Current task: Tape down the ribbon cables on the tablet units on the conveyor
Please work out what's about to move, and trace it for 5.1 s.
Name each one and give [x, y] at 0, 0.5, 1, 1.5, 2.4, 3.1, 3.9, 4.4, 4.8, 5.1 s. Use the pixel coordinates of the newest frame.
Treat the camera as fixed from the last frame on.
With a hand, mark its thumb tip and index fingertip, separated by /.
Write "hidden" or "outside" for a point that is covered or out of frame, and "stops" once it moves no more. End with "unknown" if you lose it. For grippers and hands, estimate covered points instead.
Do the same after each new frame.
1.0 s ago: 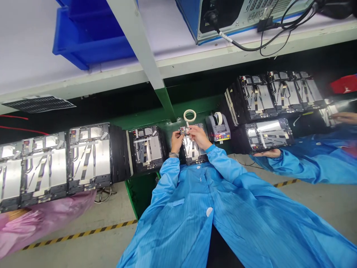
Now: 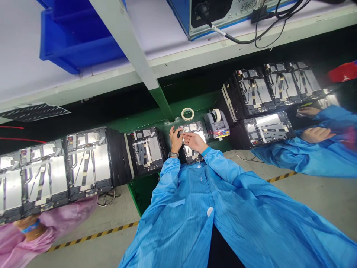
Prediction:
open tablet unit with silver battery: [193, 142] [193, 142] [193, 142] [193, 142] [170, 144] [144, 148] stops
small black hand tool: [178, 134] [178, 134] [179, 134] [178, 133] hidden [146, 151] [179, 140] [184, 136] [188, 129] [188, 131]
right hand: [187, 134]/[185, 133] [188, 137]/[184, 134] [190, 137]/[184, 134] [198, 133]/[194, 129] [183, 152]/[180, 141] [162, 162]/[157, 146] [221, 138]/[222, 140] [222, 135]/[221, 136] unknown

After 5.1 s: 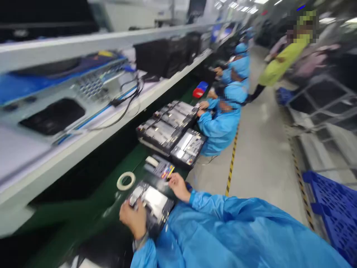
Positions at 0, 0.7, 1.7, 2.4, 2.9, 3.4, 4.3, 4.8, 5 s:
small black hand tool: [134, 203] hidden hidden hidden hidden hidden hidden [128, 224] [128, 222]
thin dark tweezers: [169, 179] [150, 177] [139, 175] [137, 177] [137, 178] [134, 174] [144, 170] hidden hidden
short strip of pale tape: [167, 183] [148, 177] hidden hidden hidden hidden hidden hidden hidden
left hand: [140, 198]/[133, 197] [148, 184]/[133, 185] [145, 188]/[135, 187] [144, 187]/[135, 187] [145, 186]/[135, 188] [145, 187]/[135, 188] [133, 191]/[129, 190] [129, 218]/[126, 214] [130, 215]/[126, 212]
right hand: [169, 183]/[171, 178] [152, 181]/[149, 171] [148, 183]/[136, 177] [148, 183]/[134, 179] [147, 187]/[134, 179] [147, 187]/[135, 174] [148, 182]/[145, 171] [144, 195]/[138, 186] [138, 206]/[129, 200]

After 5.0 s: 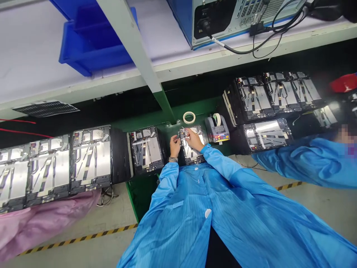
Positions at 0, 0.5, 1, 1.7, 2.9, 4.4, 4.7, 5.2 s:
open tablet unit with silver battery: [193, 145] [193, 145] [193, 145] [193, 145] [193, 145] [174, 142] [146, 150] [144, 150]
small black hand tool: [176, 141] [178, 138] [178, 136] [178, 136] [179, 136] hidden hidden [147, 151]
left hand: [179, 139]/[178, 135] [182, 136]/[180, 135] [183, 135]/[179, 134] [182, 137]/[178, 132] [183, 136]/[184, 134] [169, 150]/[159, 144] [140, 152]/[131, 149] [153, 148]/[145, 142]
right hand: [187, 139]/[185, 130] [185, 134]/[178, 128] [187, 134]/[181, 127] [188, 138]/[184, 136] [187, 140]/[184, 137] [186, 151]/[185, 139] [158, 159]/[156, 147] [186, 153]/[186, 152]

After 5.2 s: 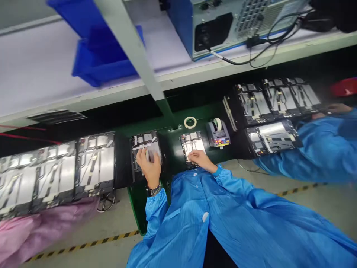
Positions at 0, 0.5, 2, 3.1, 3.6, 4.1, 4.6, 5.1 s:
small black hand tool: [151, 156] [190, 148] hidden hidden hidden hidden hidden hidden
thin dark tweezers: hidden [223, 152] [202, 123] [200, 126] [198, 127] [200, 123] [201, 120] [208, 129]
short strip of pale tape: [221, 147] [223, 148] [201, 135] hidden hidden hidden hidden hidden
left hand: [156, 153]/[148, 147] [193, 148]/[193, 143] [198, 138]/[200, 138] [198, 137]/[196, 136] stops
right hand: [189, 158]/[189, 157] [223, 147]/[225, 150] [203, 134]/[202, 124] [201, 137]/[197, 127] [193, 135]/[194, 130] unknown

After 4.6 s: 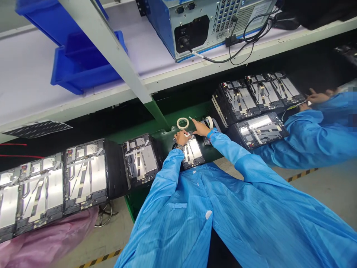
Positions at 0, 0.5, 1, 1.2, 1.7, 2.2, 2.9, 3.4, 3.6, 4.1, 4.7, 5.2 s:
small black hand tool: hidden hidden hidden [177, 135] [174, 148] [174, 145] stops
thin dark tweezers: [192, 119] [199, 127] [200, 128] hidden hidden hidden hidden hidden hidden hidden hidden hidden
left hand: [191, 137]/[188, 136] [192, 138]/[188, 136] [191, 138]/[188, 135] [180, 136]/[179, 134] [177, 146]/[175, 144] [178, 143]/[176, 143] [179, 142]/[176, 143] [178, 142]/[175, 142] [178, 143]/[174, 141] [178, 143]/[175, 139] [178, 144]/[177, 139] [178, 144]/[178, 140]
right hand: [194, 133]/[192, 119] [195, 136]/[198, 127] [196, 137]/[199, 128] [194, 140]/[195, 132] [181, 141]/[177, 133] [181, 140]/[174, 134] [182, 141]/[174, 135] [182, 146]/[180, 142] [182, 145]/[180, 142] [183, 143]/[180, 142] [183, 141]/[180, 141] [184, 140]/[181, 141]

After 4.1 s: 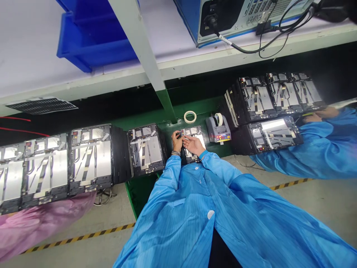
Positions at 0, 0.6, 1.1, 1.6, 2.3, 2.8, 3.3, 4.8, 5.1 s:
open tablet unit with silver battery: [194, 144] [194, 144] [194, 144] [194, 144] [194, 144] [194, 145] [195, 140] [143, 149] [143, 149]
small black hand tool: [178, 136] [179, 135] [180, 136] [179, 136] [180, 135] [180, 134] hidden [188, 146] [187, 144]
left hand: [183, 137]/[180, 132] [183, 138]/[183, 133] [183, 138]/[184, 133] [183, 137]/[184, 134] [183, 135]/[184, 134] [184, 137]/[182, 131] [195, 150]/[183, 142] [192, 145]/[193, 142] [190, 144]/[191, 141]
right hand: [188, 138]/[186, 136] [189, 136]/[186, 136] [190, 135]/[187, 135] [190, 136]/[187, 136] [191, 140]/[186, 134] [204, 147]/[206, 141] unknown

